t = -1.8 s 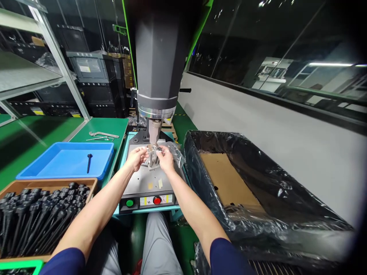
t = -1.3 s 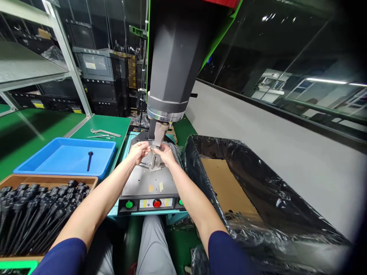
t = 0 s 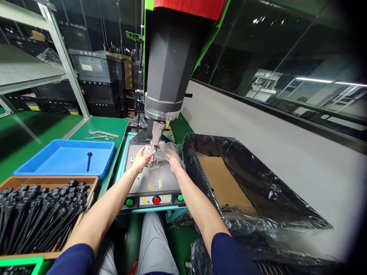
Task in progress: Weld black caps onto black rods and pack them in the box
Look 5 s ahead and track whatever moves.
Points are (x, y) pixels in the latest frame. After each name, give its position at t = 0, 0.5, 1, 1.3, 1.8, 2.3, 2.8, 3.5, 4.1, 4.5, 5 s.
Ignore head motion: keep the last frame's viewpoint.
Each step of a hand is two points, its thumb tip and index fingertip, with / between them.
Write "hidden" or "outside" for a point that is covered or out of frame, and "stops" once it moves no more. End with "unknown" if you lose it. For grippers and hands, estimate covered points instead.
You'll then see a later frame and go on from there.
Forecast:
black rod with cap: (155, 155) (155, 155) (155, 155) (155, 155) (155, 155) (155, 155) (155, 155) (154, 157) (157, 164) (152, 183) (128, 215)
left hand: (154, 153)/(145, 147) (154, 153)/(146, 148) (139, 162)/(134, 160) (128, 194)/(118, 186) (129, 200)/(121, 190) (128, 200)/(121, 191) (141, 157)/(141, 159) (149, 146)/(146, 148) (145, 146)/(142, 148) (145, 179)/(142, 171) (130, 216)/(132, 209)
right hand: (166, 154)/(166, 149) (161, 172)/(163, 170) (176, 191)/(176, 187) (181, 197)/(188, 187) (180, 198)/(188, 187) (181, 197)/(189, 188) (152, 177)/(149, 171) (155, 149)/(155, 145) (152, 163)/(155, 159) (148, 185)/(154, 178) (125, 209)/(125, 206)

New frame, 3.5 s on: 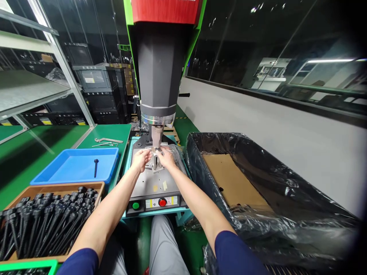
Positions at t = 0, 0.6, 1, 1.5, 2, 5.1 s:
black rod with cap: (156, 160) (158, 167) (154, 187) (129, 222) (71, 241) hidden
left hand: (150, 149)/(148, 151) (146, 150)/(144, 152) (148, 181)/(145, 174) (134, 219)/(136, 212) (82, 234)/(85, 227) (147, 226)/(144, 220)
right hand: (157, 152)/(157, 148) (155, 166)/(157, 162) (149, 187)/(155, 180) (128, 212)/(129, 209) (94, 238)/(102, 222) outside

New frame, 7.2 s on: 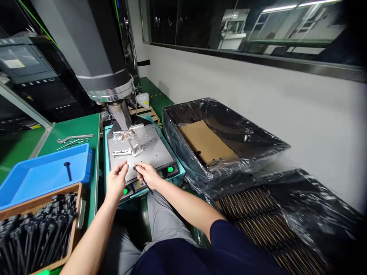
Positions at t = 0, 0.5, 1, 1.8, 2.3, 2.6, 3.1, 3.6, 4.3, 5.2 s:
black rod: (138, 172) (134, 161) (134, 144) stops
small black cap: (135, 167) (130, 145) (130, 134) stops
clear plastic film: (134, 138) (136, 140) (140, 137) (140, 136) (142, 134) (141, 137) (139, 139) stops
left hand: (128, 165)/(127, 162) (122, 138)/(118, 141) (120, 134)/(119, 135) (122, 132)/(120, 133) (127, 133)/(124, 135) (126, 134)/(123, 136) unknown
right hand: (134, 167)/(133, 166) (128, 144)/(128, 142) (130, 136)/(129, 132) (129, 137)/(130, 134) (139, 132)/(138, 127) (146, 147)/(142, 144) (150, 165)/(148, 167) (170, 172)/(176, 160) (170, 171)/(176, 160) (174, 160)/(175, 158)

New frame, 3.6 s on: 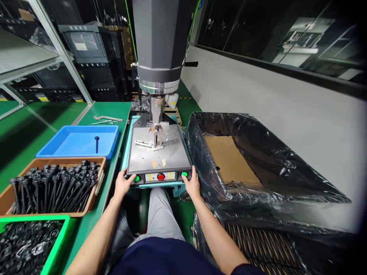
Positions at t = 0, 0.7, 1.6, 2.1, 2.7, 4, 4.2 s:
black rod: (156, 138) (156, 138) (156, 138) (156, 138) (157, 138) (163, 154) (161, 160)
small black cap: (156, 128) (156, 128) (156, 128) (156, 128) (158, 128) (160, 151) (158, 157)
left hand: (134, 175)/(127, 167) (135, 177)/(129, 168) (141, 143)/(142, 144) (145, 123)/(148, 131) (153, 121)/(150, 125) (146, 136)/(143, 138) (146, 148)/(143, 144)
right hand: (183, 175)/(192, 166) (184, 174)/(193, 166) (192, 165)/(193, 163) (154, 149)/(152, 147) (156, 128)/(157, 127) (159, 155)/(161, 150) (157, 161)/(160, 155)

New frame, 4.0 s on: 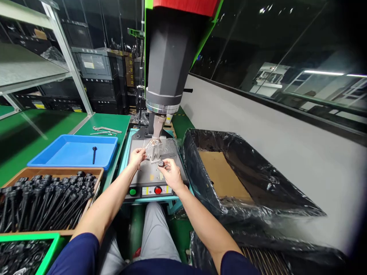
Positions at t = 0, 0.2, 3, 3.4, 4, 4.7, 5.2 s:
black rod: hidden hidden hidden hidden hidden (134, 243) (138, 235)
small black cap: hidden hidden hidden outside (114, 236) (130, 243) (137, 232)
left hand: (147, 148)/(144, 150) (147, 160)/(144, 156) outside outside/(4, 265) (117, 242)/(120, 225) (128, 241)/(132, 227) (135, 230)/(142, 217)

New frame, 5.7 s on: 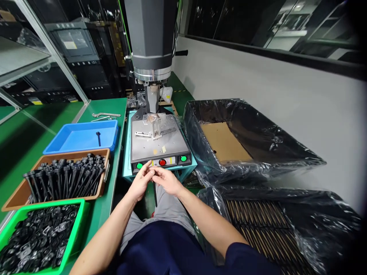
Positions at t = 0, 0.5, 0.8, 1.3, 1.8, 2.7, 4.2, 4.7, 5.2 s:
black rod: (155, 191) (152, 143) (158, 131) (155, 126) stops
small black cap: (153, 172) (152, 131) (159, 122) (155, 117) (155, 117) (154, 118) (154, 118) hidden hidden
left hand: (153, 170)/(153, 161) (146, 120)/(146, 125) (151, 118)/(149, 121) (149, 114)/(147, 116) (149, 114)/(148, 116) (152, 119)/(149, 123) (139, 166)/(131, 159) (140, 166)/(131, 160) (141, 135)/(141, 134)
right hand: (151, 177)/(148, 170) (151, 132)/(150, 129) (159, 123)/(158, 119) (154, 119)/(154, 115) (155, 117)/(154, 117) (168, 120)/(167, 123) (184, 159)/(189, 151) (183, 158)/(189, 151) (170, 145)/(169, 142)

